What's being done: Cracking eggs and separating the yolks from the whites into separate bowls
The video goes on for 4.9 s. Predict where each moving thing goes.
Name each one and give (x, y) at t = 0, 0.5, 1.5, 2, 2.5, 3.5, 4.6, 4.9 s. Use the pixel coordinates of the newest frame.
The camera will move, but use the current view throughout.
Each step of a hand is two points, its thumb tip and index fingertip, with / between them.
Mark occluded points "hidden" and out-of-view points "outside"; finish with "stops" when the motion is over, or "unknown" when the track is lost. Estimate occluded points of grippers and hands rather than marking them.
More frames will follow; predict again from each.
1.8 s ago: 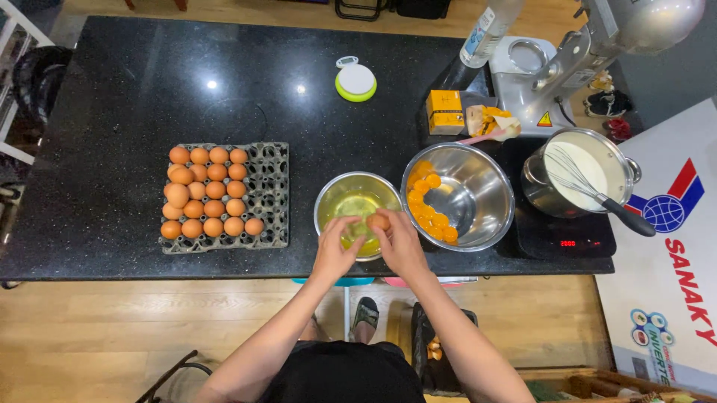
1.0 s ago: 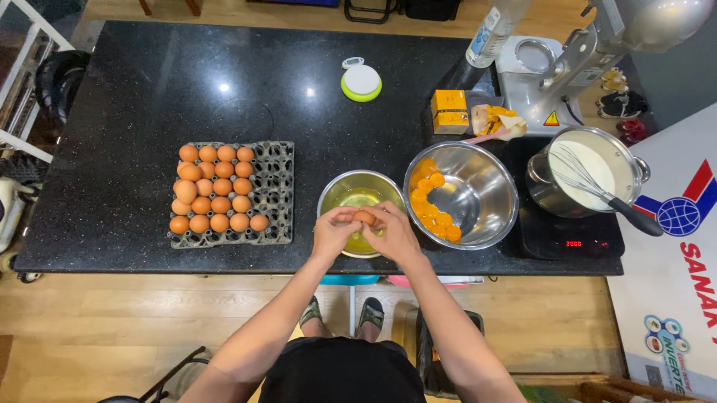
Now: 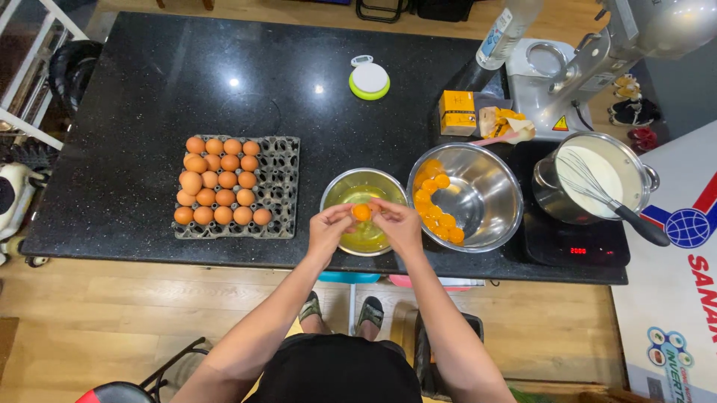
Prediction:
brown egg: (361, 212) (359, 205) (366, 205) (375, 212) (367, 206) (380, 208) (343, 236) (340, 238)
left hand: (356, 218)/(352, 202) (355, 215)/(350, 195) (352, 207)/(355, 190) (351, 198)/(352, 179) (361, 215)/(359, 196) (351, 207)/(349, 191) (332, 217)/(325, 202) (327, 216)/(321, 203)
right hand: (372, 216)/(373, 198) (377, 207)/(378, 187) (380, 207)/(379, 200) (386, 212)/(384, 207) (380, 203)/(380, 197) (392, 204)/(385, 200) (340, 229)/(340, 229) (333, 231)/(334, 230)

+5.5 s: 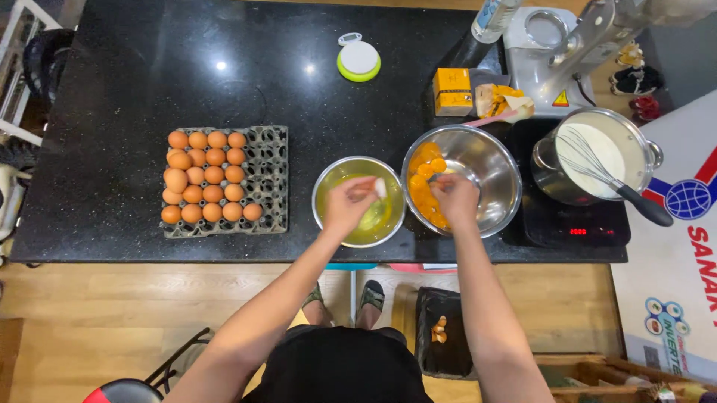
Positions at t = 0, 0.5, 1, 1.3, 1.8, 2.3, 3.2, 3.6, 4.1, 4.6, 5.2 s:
brown egg: (380, 187) (470, 212) hidden hidden hidden hidden hidden hidden hidden hidden hidden
brown egg: (252, 212) (252, 212) (288, 213) (312, 213) (378, 222) (375, 209) (359, 206) (361, 208) (354, 200) (359, 195) (370, 199)
left hand: (378, 194)/(374, 177) (452, 224)/(447, 195) (249, 219)/(257, 203) (317, 224)/(303, 188) (375, 230)/(355, 190) (368, 223)/(373, 202) (359, 213)/(354, 199) (359, 214)/(351, 200) (346, 206)/(344, 193) (351, 201)/(343, 182) (333, 184)/(326, 163)
right hand: (433, 188)/(437, 180) (485, 208)/(472, 209) (479, 280)/(490, 278) (364, 244)/(371, 217) (378, 233)/(374, 214) (369, 214)/(376, 195) (357, 216)/(361, 200) (360, 217)/(363, 198) (374, 205)/(377, 182) (370, 206)/(372, 186) (377, 205)/(379, 187)

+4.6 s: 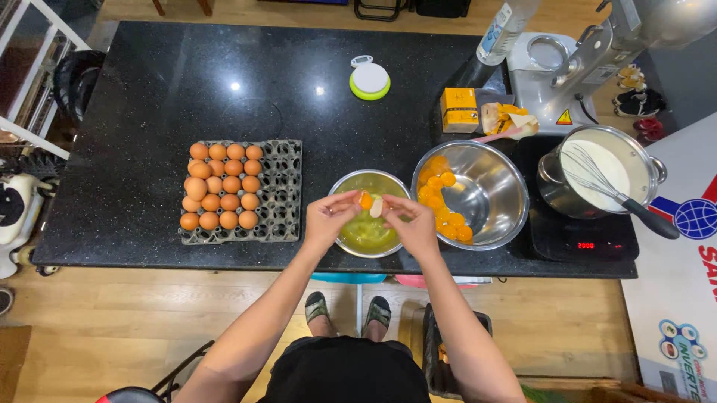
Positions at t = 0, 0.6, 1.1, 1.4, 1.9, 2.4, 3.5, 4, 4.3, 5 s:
brown egg: (371, 203) (382, 207) (369, 200) (361, 196) (370, 198) (381, 198) (342, 234) (361, 214) (354, 198) (502, 258)
left hand: (364, 208)/(356, 190) (347, 190)/(342, 170) (360, 207)/(357, 190) (354, 205)/(349, 187) (363, 206)/(359, 185) (349, 206)/(343, 190) (329, 216)/(321, 202) (328, 209)/(320, 196) (355, 203)/(347, 190) (421, 206)/(416, 185)
right hand: (382, 213)/(384, 194) (388, 212)/(390, 195) (377, 207)/(379, 188) (380, 208)/(381, 193) (379, 206)/(380, 189) (390, 201)/(387, 184) (343, 228)/(337, 222) (364, 206)/(359, 197) (424, 192)/(433, 187) (507, 255)/(502, 243)

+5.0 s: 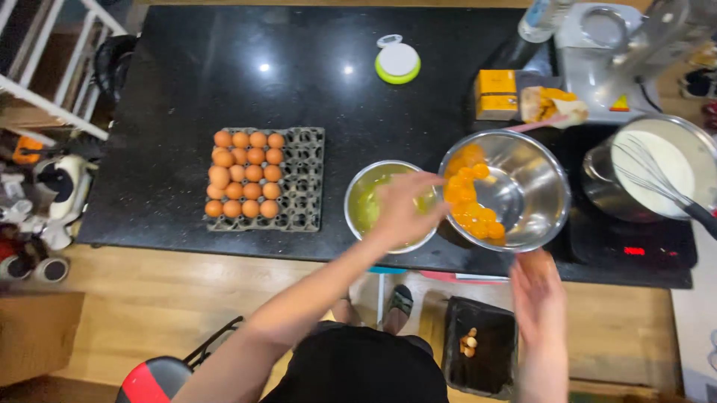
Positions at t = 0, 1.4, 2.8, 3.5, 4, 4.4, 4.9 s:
brown egg: (274, 140) (418, 220) (398, 204) (400, 196) (402, 191) (398, 193) (393, 191)
left hand: (448, 206)/(444, 183) (395, 220)/(381, 207) (390, 210)/(385, 195) (391, 204)/(386, 186) (383, 198)/(379, 181) stops
right hand: (543, 262)/(538, 248) (415, 229)/(414, 209) (410, 209)/(412, 195) (408, 203)/(415, 187) (416, 203)/(424, 180) (412, 204)/(419, 189) (404, 202)/(410, 188)

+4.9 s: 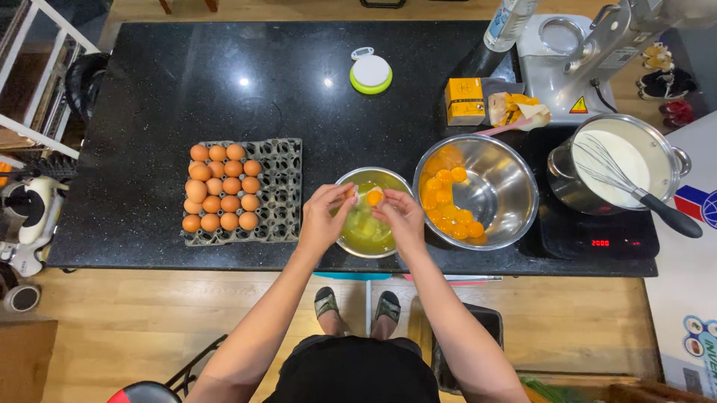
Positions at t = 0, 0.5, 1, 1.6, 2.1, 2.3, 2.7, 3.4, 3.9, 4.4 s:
brown egg: (367, 196) (370, 198) (373, 190) (400, 196) (475, 211) (482, 220) (504, 327) hidden hidden hidden
brown egg: (252, 168) (252, 168) (252, 168) (252, 168) (252, 168) (252, 168) (252, 168) (357, 205) (398, 227) (376, 215)
left hand: (356, 200)/(353, 183) (361, 202)/(358, 186) (349, 196)/(347, 181) (386, 192)/(385, 177) (462, 199)/(466, 190) (479, 222)/(486, 212) (305, 177)/(295, 169) (359, 213)/(349, 193) (358, 224)/(354, 214) (372, 227)/(369, 207)
right hand: (377, 206)/(382, 192) (375, 208)/(384, 187) (398, 198)/(397, 177) (408, 210)/(419, 198) (480, 228)/(500, 217) (477, 227)/(492, 205) (525, 337)/(521, 344) (374, 236)/(382, 210) (391, 236)/(393, 218) (378, 228)/(381, 206)

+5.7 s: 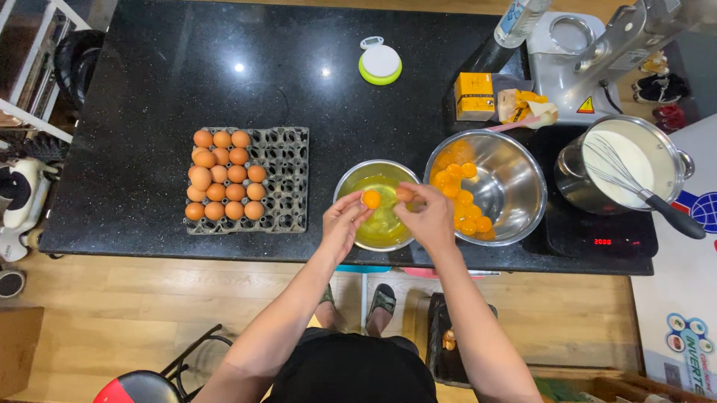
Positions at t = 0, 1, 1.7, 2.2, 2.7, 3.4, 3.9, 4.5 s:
brown egg: (383, 197) (384, 202) (381, 194) (403, 181) (476, 197) (466, 328) hidden hidden
brown egg: (257, 174) (257, 174) (257, 174) (257, 174) (257, 174) (323, 198) (375, 216) (398, 213)
left hand: (367, 206)/(361, 191) (377, 209)/(374, 189) (379, 204)/(370, 185) (393, 181)/(384, 165) (477, 206)/(482, 189) (265, 174)/(241, 165) (376, 219)/(369, 207) (391, 227)/(392, 203)
right hand: (398, 206)/(399, 184) (398, 206)/(394, 191) (391, 198)/(391, 183) (427, 196)/(427, 183) (486, 202)/(489, 194) (513, 325)/(525, 319) (382, 238)/(391, 210) (395, 218)/(399, 198)

